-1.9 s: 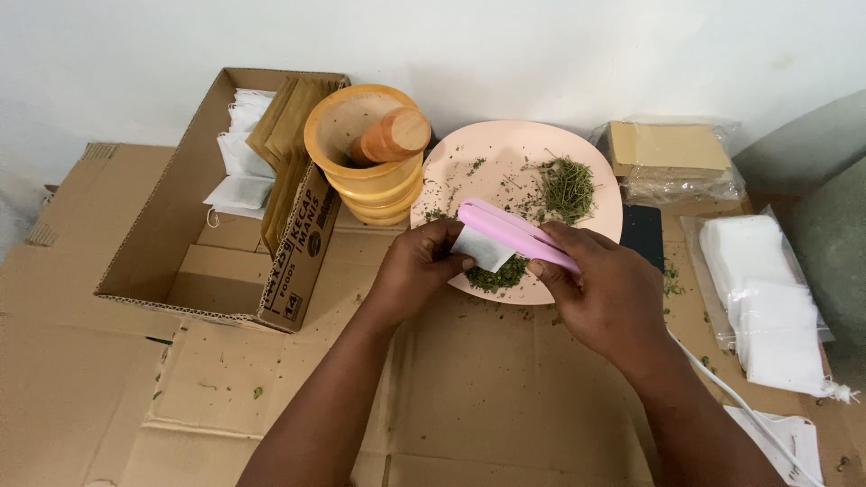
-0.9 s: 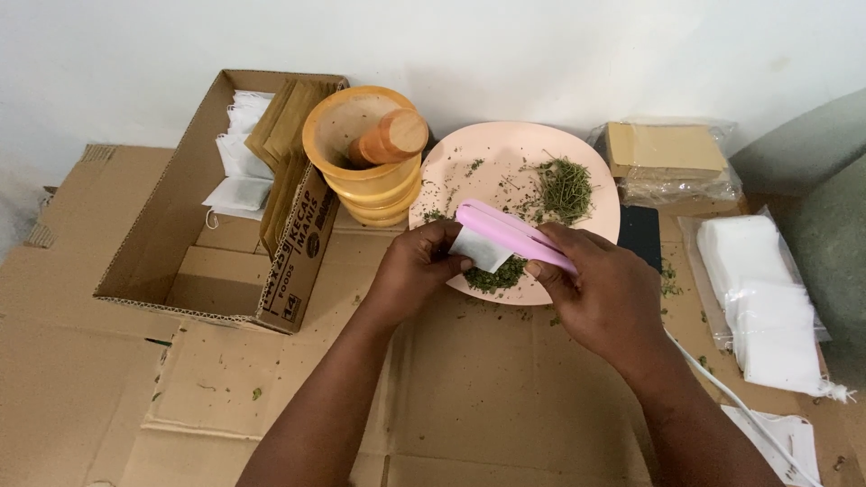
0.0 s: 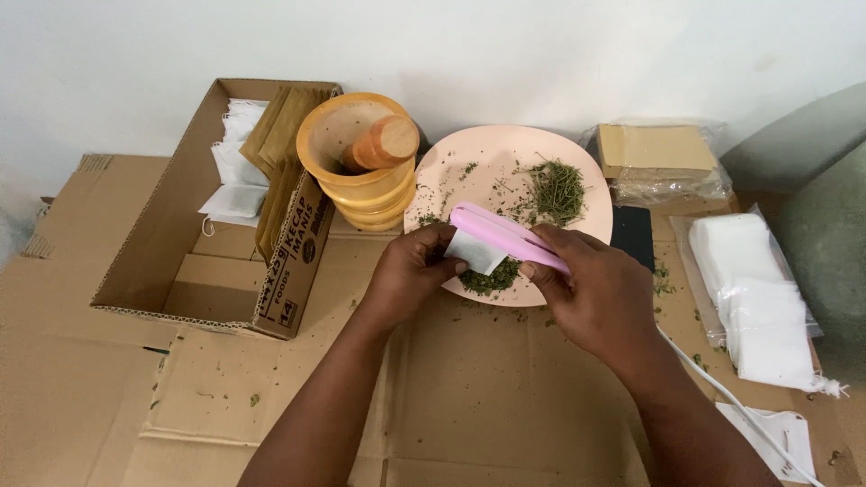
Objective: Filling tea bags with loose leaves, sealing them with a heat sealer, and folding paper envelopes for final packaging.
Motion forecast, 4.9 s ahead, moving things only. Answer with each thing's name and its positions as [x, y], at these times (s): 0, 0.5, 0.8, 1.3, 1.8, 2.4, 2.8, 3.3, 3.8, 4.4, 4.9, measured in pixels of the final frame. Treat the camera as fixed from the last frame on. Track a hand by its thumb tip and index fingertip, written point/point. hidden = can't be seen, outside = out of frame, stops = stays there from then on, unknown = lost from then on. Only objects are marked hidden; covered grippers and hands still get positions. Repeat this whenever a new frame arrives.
pink heat sealer: [526, 246] [526, 245] [526, 244] [526, 245] [527, 245] [527, 245] [526, 245] [564, 229] [680, 253] [669, 266] [671, 269]
white tea bag: [478, 246] [478, 246] [478, 246] [477, 247] [478, 247] [478, 247] [479, 247] [479, 239] [464, 251] [450, 279] [453, 287]
left hand: [466, 267]/[468, 236] [467, 265]/[470, 235] [466, 266]/[469, 235] [466, 266]/[468, 236] [467, 266]/[470, 237] [464, 266]/[468, 238] [465, 267]/[470, 237] [464, 259]/[468, 237] [451, 270]/[449, 259] [440, 295]/[442, 278] [434, 302]/[433, 289]
right hand: [527, 256]/[536, 226] [529, 257]/[537, 225] [530, 257]/[537, 226] [529, 259]/[537, 227] [529, 258]/[537, 226] [530, 256]/[536, 226] [530, 257]/[536, 227] [550, 263]/[566, 221] [673, 267]/[694, 249] [665, 285]/[693, 264] [654, 293]/[686, 268]

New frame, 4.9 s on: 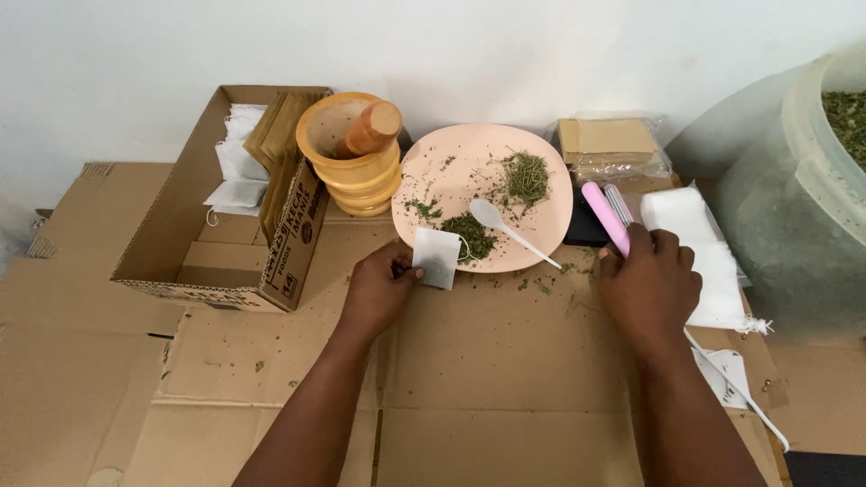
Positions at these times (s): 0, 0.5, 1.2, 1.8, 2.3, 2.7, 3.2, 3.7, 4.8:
brown paper envelope: [608, 135] [608, 135] [608, 135] [608, 135] [608, 135] [605, 133] [602, 131] [580, 131] [553, 132]
left hand: [419, 271]/[418, 261] [417, 271]/[409, 252] [417, 271]/[411, 252] [420, 256]/[415, 240] [415, 260]/[413, 249] stops
right hand: [607, 253]/[634, 232] [604, 257]/[634, 232] [599, 258]/[630, 230] [583, 195]/[601, 167] [565, 151]/[580, 140] [566, 154]/[584, 156] [565, 160]/[582, 156] [558, 154]/[567, 152] [553, 146]/[556, 140]

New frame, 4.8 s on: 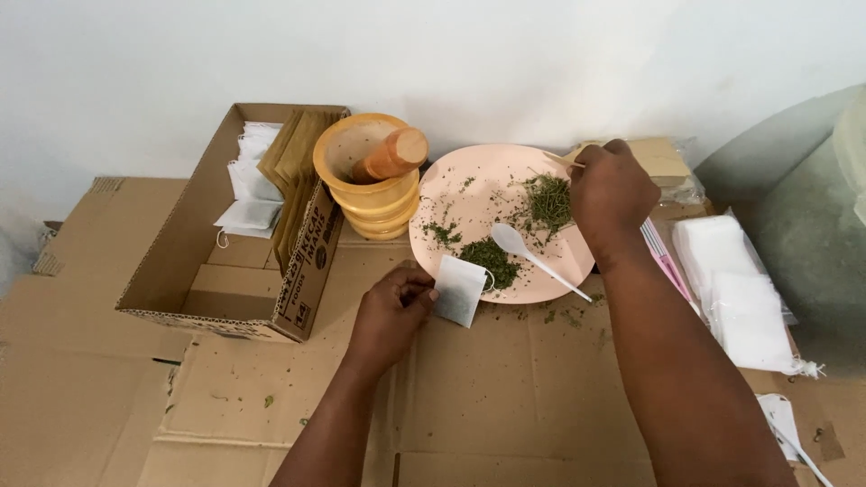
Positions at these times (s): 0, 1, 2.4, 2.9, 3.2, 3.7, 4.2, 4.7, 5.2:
white tea bag: [457, 291] [465, 307] stops
brown paper envelope: [579, 158] [536, 234] [497, 244] [496, 248] [503, 247] [498, 228] [500, 247] [502, 258] [499, 266]
left hand: [433, 292]/[433, 282] [452, 268]/[459, 254] [458, 240]/[459, 217] [471, 241]/[477, 227] [480, 238]/[480, 226] [476, 224]/[481, 219] [486, 229]/[490, 218] [504, 254]/[493, 223] [502, 258]/[487, 228]
right hand: [577, 171]/[581, 166] [552, 257]/[542, 254] [538, 233]/[537, 209] [529, 239]/[528, 211] [543, 241]/[542, 213] [534, 215]/[522, 188] [539, 230]/[526, 210] [529, 246]/[532, 223] [528, 249]/[538, 225]

